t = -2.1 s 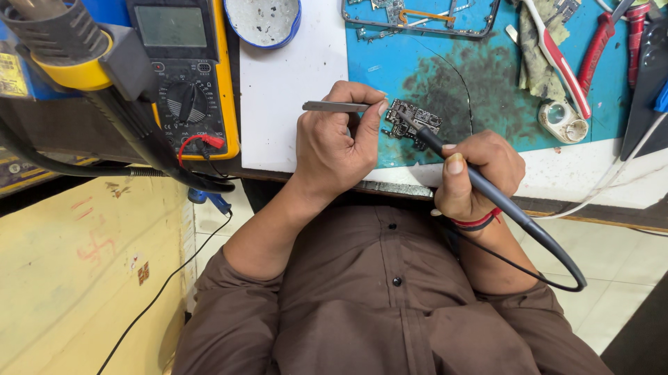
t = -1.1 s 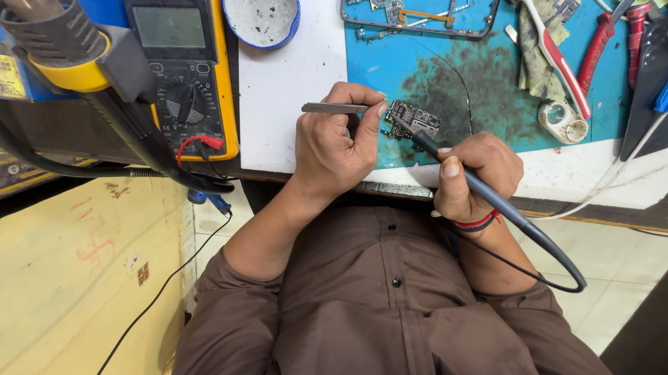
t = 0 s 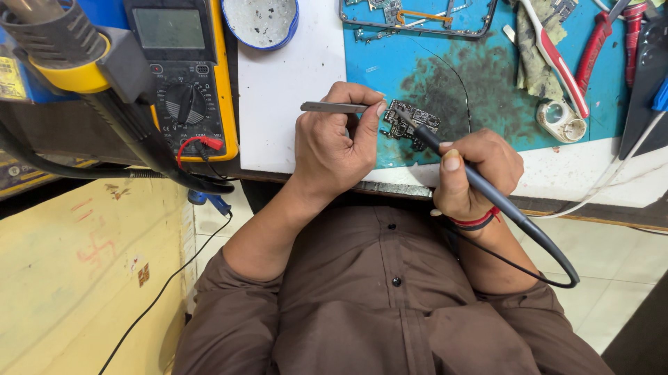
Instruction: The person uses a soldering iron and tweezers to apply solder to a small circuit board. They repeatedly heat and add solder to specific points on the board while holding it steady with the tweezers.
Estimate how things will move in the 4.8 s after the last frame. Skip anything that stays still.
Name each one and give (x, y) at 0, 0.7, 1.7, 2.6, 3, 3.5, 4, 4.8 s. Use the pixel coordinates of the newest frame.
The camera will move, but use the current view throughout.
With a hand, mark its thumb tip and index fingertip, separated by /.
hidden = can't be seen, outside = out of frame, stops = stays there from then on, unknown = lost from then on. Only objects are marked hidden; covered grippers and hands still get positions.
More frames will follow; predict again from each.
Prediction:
soldering iron with dark grey handle: (470, 174) (471, 172) (470, 173) (472, 170) (474, 172) (474, 173) (483, 143) (464, 149)
small circuit board: (410, 123) (410, 123) (410, 123) (410, 123) (410, 123) (410, 123) (410, 123) (390, 124)
right hand: (451, 150)/(453, 153) (453, 145)/(455, 149) (452, 147)/(453, 149) (456, 142)/(458, 148) (458, 144)/(459, 151) (458, 147)/(460, 152) (465, 135)/(476, 110) (441, 153)/(474, 123)

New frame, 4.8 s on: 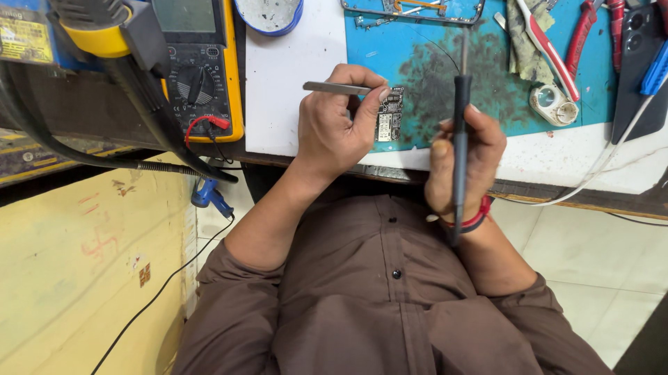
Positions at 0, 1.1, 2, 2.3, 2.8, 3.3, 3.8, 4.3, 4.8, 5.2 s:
soldering iron with dark grey handle: (460, 135) (469, 116) (483, 161) stops
metal tweezers: (345, 90) (346, 99) (358, 101) stops
left hand: (383, 88)/(375, 87) (387, 94)/(379, 85) (391, 100)/(386, 94) stops
right hand: (438, 139)/(470, 110) (448, 128)/(486, 86) (464, 138)/(465, 140) (461, 137)/(464, 140) (461, 138)/(464, 141) (464, 137)/(466, 140) (460, 140)/(464, 141) (460, 139)/(465, 142) (457, 142)/(463, 145) (461, 138)/(463, 141)

